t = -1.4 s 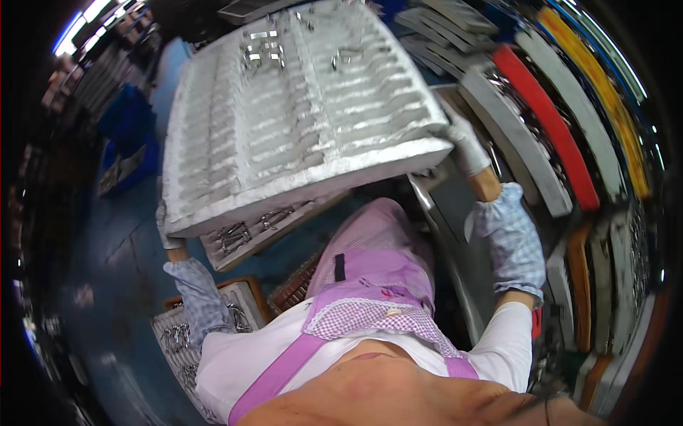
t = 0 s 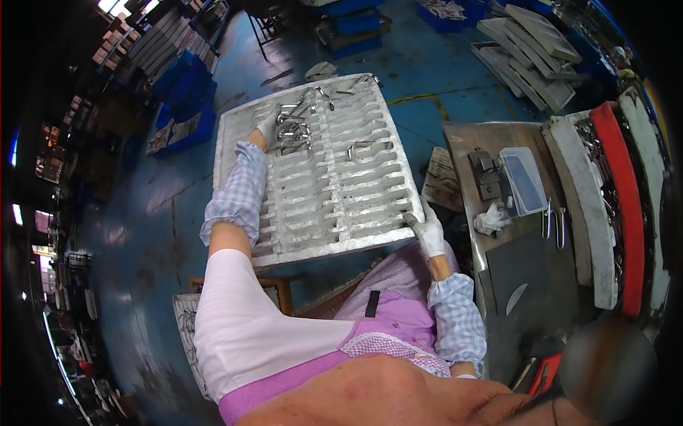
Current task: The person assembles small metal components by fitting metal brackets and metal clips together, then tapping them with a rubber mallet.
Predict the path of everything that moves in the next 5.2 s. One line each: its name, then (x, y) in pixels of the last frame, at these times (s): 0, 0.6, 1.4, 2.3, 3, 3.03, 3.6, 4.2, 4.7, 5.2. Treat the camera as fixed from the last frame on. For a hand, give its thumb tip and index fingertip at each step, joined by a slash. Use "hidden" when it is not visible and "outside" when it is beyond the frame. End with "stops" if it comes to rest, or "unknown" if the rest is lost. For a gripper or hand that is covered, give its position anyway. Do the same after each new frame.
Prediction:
black rubber mallet: hidden hidden (539, 352) (536, 349) (511, 332) (509, 346) (538, 351) stops
half-moon metal plate: (515, 298) (515, 298) (515, 298) (515, 298) (515, 298) (515, 298) (501, 296) (495, 292) (507, 289) (507, 289)
bunch of metal brackets: (292, 132) (290, 122) (543, 251) (541, 223) stops
curved metal bracket: hidden hidden hidden (509, 290) (502, 279) (498, 282) (487, 292) (482, 294) (378, 188) (377, 201)
left hand: (279, 108)/(291, 118) (285, 106)/(289, 106) (556, 237)/(554, 244) (502, 300)/(496, 292) (479, 279)/(484, 274) (480, 281)/(484, 276) (480, 280)/(482, 285) (482, 280)/(479, 285) (376, 193)/(371, 193) (363, 213)/(359, 203)
right hand: (406, 217)/(421, 199) (405, 217)/(418, 198) (549, 271)/(542, 258) (542, 354)/(546, 350) (500, 338)/(505, 334) (506, 347)/(510, 343) (486, 301)/(505, 292) (479, 300)/(495, 284) (555, 292)/(569, 295) (563, 297)/(565, 302)

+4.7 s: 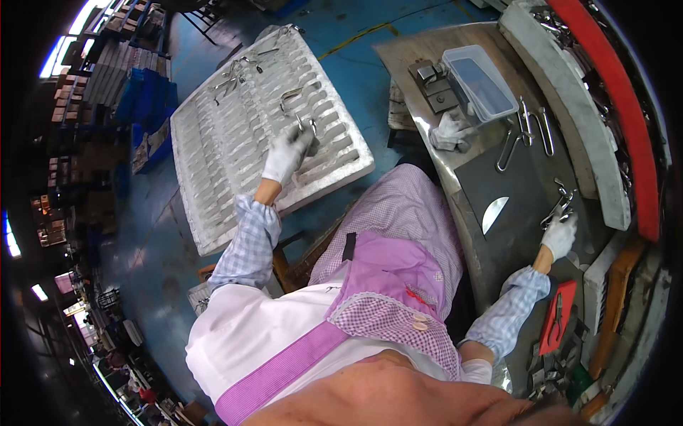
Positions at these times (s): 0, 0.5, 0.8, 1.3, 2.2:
black rubber mallet: (547, 283) (547, 283) (547, 283) (547, 283) (513, 267)
curved metal bracket: (307, 130) (319, 143) (316, 146) (329, 151) (329, 151)
curved metal bracket: (561, 208) (565, 209) (578, 219) (486, 211) (472, 200)
left hand: (313, 135)/(312, 136) (315, 159)/(308, 150) (317, 165)/(312, 156) (482, 221)/(483, 207) (466, 201)/(468, 191)
right hand: (560, 208)/(578, 211) (571, 213)/(575, 219) (572, 232)/(576, 231) (485, 231)/(503, 218) (518, 274)/(523, 269)

